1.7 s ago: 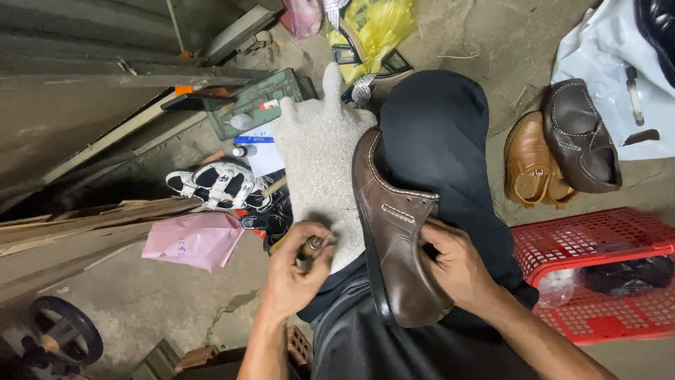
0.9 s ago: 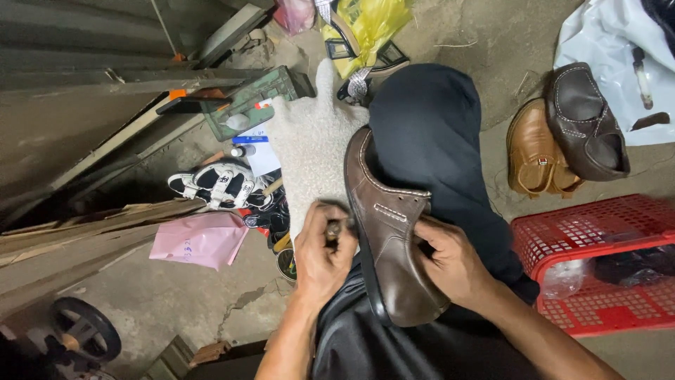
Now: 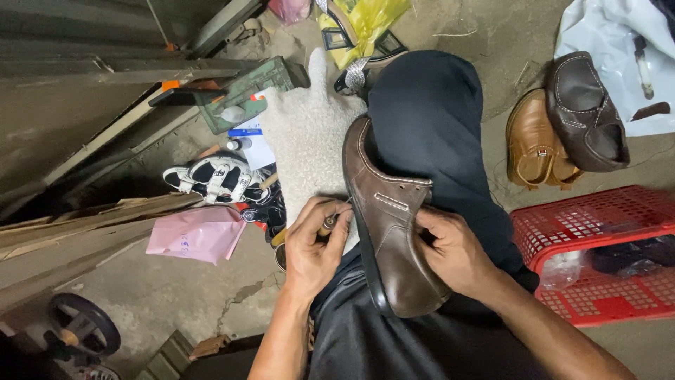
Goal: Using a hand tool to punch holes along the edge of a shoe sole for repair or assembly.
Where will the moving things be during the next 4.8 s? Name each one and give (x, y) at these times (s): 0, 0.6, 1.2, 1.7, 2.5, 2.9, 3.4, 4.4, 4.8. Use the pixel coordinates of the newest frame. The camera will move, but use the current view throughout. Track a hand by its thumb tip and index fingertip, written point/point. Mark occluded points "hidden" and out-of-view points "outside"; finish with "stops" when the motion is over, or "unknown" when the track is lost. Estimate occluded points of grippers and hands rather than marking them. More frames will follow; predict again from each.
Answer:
dark brown leather shoe with black sole: (387, 224) (390, 222) (383, 221) (418, 228) (457, 225) (440, 225) (427, 225) (440, 224) (413, 228)
stitching awl: (331, 220) (275, 224) (322, 248) (366, 232) (409, 201) (404, 204) (398, 206) (402, 207) (346, 214)
left hand: (349, 210)/(350, 209) (286, 216)/(291, 213) (333, 261)/(322, 229) (361, 270)/(358, 232) (396, 239)/(401, 201) (394, 245)/(393, 206) (388, 245)/(389, 207) (390, 242)/(394, 209) (362, 211)/(360, 187)
right hand: (398, 232)/(389, 222) (401, 231)/(392, 223) (422, 211)/(400, 222) (446, 212)/(418, 208) (473, 209)/(464, 221) (460, 214)/(435, 200) (458, 223)/(443, 213) (464, 216)/(440, 201) (417, 230)/(397, 229)

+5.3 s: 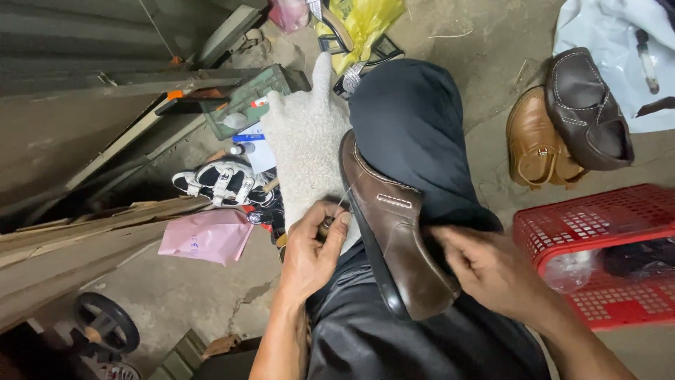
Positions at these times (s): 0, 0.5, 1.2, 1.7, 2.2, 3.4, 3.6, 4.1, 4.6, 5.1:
dark brown leather shoe with black sole: (391, 227) (395, 228) (395, 228) (395, 228) (394, 226) (356, 237) (365, 233) (401, 226) (412, 222) (406, 221)
stitching awl: (330, 218) (333, 219) (333, 224) (314, 241) (309, 255) (323, 247) (319, 238) (333, 246) (355, 241) (354, 234)
thin dark thread: hidden (448, 225) (458, 225) (392, 222) (329, 219) (329, 219) (329, 219) hidden hidden hidden
left hand: (345, 218)/(345, 224) (349, 217)/(345, 231) (347, 219)/(332, 239) (332, 231)/(326, 252) (324, 268)/(323, 235) (316, 273)/(321, 249) (313, 265)/(318, 243) (318, 274)/(325, 254) (330, 269)/(342, 244) (331, 261)/(344, 235)
right hand: (450, 249)/(431, 228) (543, 242)/(529, 245) (500, 235)/(499, 216) (455, 254)/(438, 233) (438, 248)/(444, 242) (404, 284)/(420, 293) (396, 273)/(386, 223) (439, 231)/(422, 214) (465, 225)/(449, 211) (451, 231)/(431, 213)

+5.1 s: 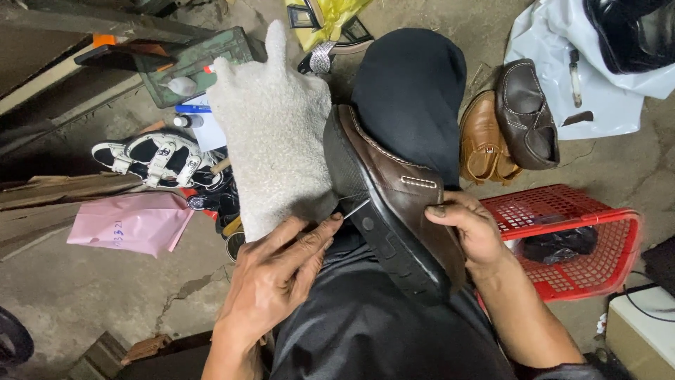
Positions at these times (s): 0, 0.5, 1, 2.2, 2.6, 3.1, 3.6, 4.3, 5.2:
dark brown leather shoe with black sole: (393, 205) (380, 200) (377, 190) (360, 209) (355, 212) (350, 211) (354, 213) (354, 210) (376, 205)
stitching awl: (348, 215) (331, 211) (332, 188) (317, 197) (310, 197) (301, 195) (303, 196) (263, 210) (274, 235)
thin dark thread: hidden hidden hidden hidden hidden hidden hidden (301, 195) (315, 192)
left hand: (320, 245)/(337, 217) (304, 231)/(328, 207) (319, 198)/(340, 196) (310, 218)/(318, 200) (299, 219)/(311, 202) (288, 217)/(303, 197) (287, 213)/(301, 210) (284, 218)/(261, 208) (314, 220)/(311, 213)
right hand: (431, 216)/(410, 199) (395, 236)/(383, 226) (392, 227)/(374, 216) (415, 241)/(401, 235) (386, 210)/(379, 221) (354, 218)/(358, 215) (370, 223)/(355, 217) (357, 218)/(350, 204) (414, 248)/(406, 237)

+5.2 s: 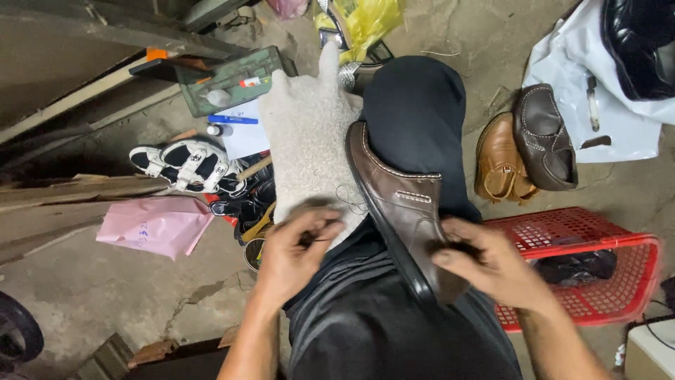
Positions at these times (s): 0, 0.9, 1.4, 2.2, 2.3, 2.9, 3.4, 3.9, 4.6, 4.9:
stitching awl: (310, 236) (338, 230) (326, 239) (327, 232) (327, 231) (328, 225) (326, 235) (329, 237) (362, 231) (362, 233)
thin dark thread: (349, 198) (351, 198) (351, 206) (355, 202) (355, 202) (358, 200) (348, 211) (357, 216) (363, 218) (363, 218)
left hand: (348, 224)/(345, 218) (358, 222)/(359, 213) (349, 235)/(360, 234) (335, 217)/(326, 194) (346, 205)/(340, 180) (354, 213)/(352, 211) (349, 218)/(349, 221) (353, 216)/(346, 227) (365, 216)/(368, 216) (367, 216)/(368, 217)
right hand: (439, 257)/(431, 247) (407, 218)/(398, 231) (432, 208)/(436, 237) (467, 215)/(453, 221) (510, 212)/(485, 223) (522, 221)/(532, 195) (442, 231)/(457, 255) (512, 224)/(500, 258) (463, 258)/(443, 250) (464, 260)/(446, 252)

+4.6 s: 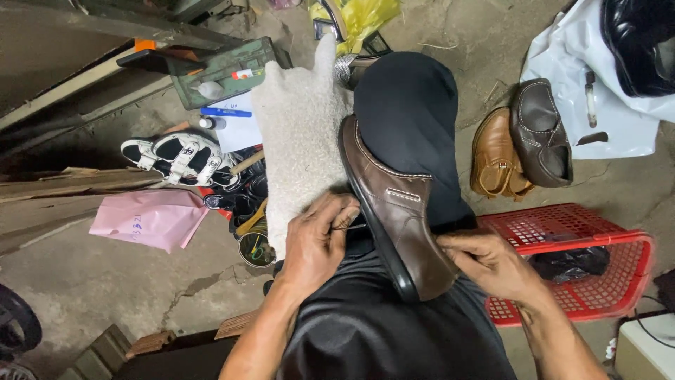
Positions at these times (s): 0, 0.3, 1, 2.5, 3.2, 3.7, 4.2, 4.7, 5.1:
dark brown leather shoe with black sole: (397, 213) (397, 213) (394, 212) (427, 198) (422, 203) (403, 204) (397, 199) (368, 218) (368, 218)
stitching awl: (351, 227) (352, 228) (294, 215) (441, 210) (399, 219) (364, 212) (356, 198) (331, 210) (335, 211)
thin dark thread: (354, 213) (354, 213) (315, 195) hidden hidden hidden hidden hidden hidden
left hand: (355, 211)/(358, 212) (356, 211)/(358, 212) (307, 222)/(308, 193) (409, 244)/(435, 216) (356, 254)/(390, 225) (333, 245)/(354, 215) (353, 221)/(371, 195) (318, 219)/(322, 216) (327, 225)/(328, 221)
right hand: (455, 254)/(435, 245) (455, 256)/(437, 247) (438, 260)/(426, 235) (484, 208)/(480, 204) (465, 220)/(472, 220) (417, 259)/(426, 253) (402, 244)/(426, 251) (545, 202)/(554, 184) (421, 225)/(422, 212)

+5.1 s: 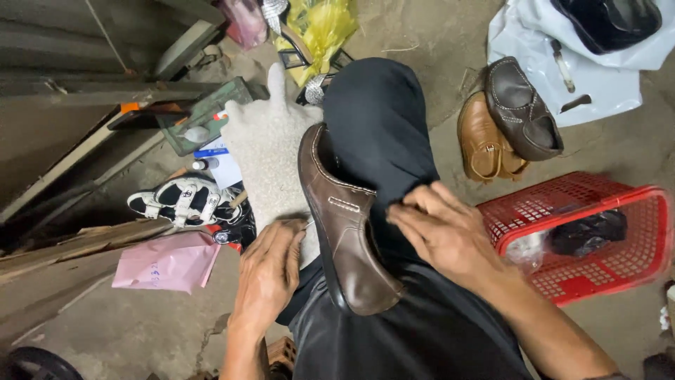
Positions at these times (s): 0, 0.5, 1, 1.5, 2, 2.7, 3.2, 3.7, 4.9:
dark brown leather shoe with black sole: (342, 224) (344, 221) (348, 219) (347, 217) (347, 217) (347, 215) (369, 205) stops
stitching awl: (306, 223) (306, 220) (306, 220) (304, 217) (302, 221) (229, 259) (266, 245) (303, 219) (306, 234)
thin dark thread: hidden hidden hidden hidden hidden (293, 224) (300, 219) (320, 201) hidden
left hand: (300, 236)/(303, 233) (296, 234)/(300, 235) (300, 230)/(304, 221) (295, 222)/(305, 227) (314, 224)/(302, 234) (248, 243)/(242, 259) (299, 247)/(277, 257) (329, 206)/(324, 205) (313, 210)/(317, 204)
right hand: (391, 220)/(389, 208) (385, 252)/(373, 242) (368, 212)/(357, 217) (355, 218)/(347, 213) (374, 213)/(349, 196) (361, 228)/(364, 229) (465, 210)/(471, 186) (389, 257)/(383, 211) (402, 218)/(404, 220)

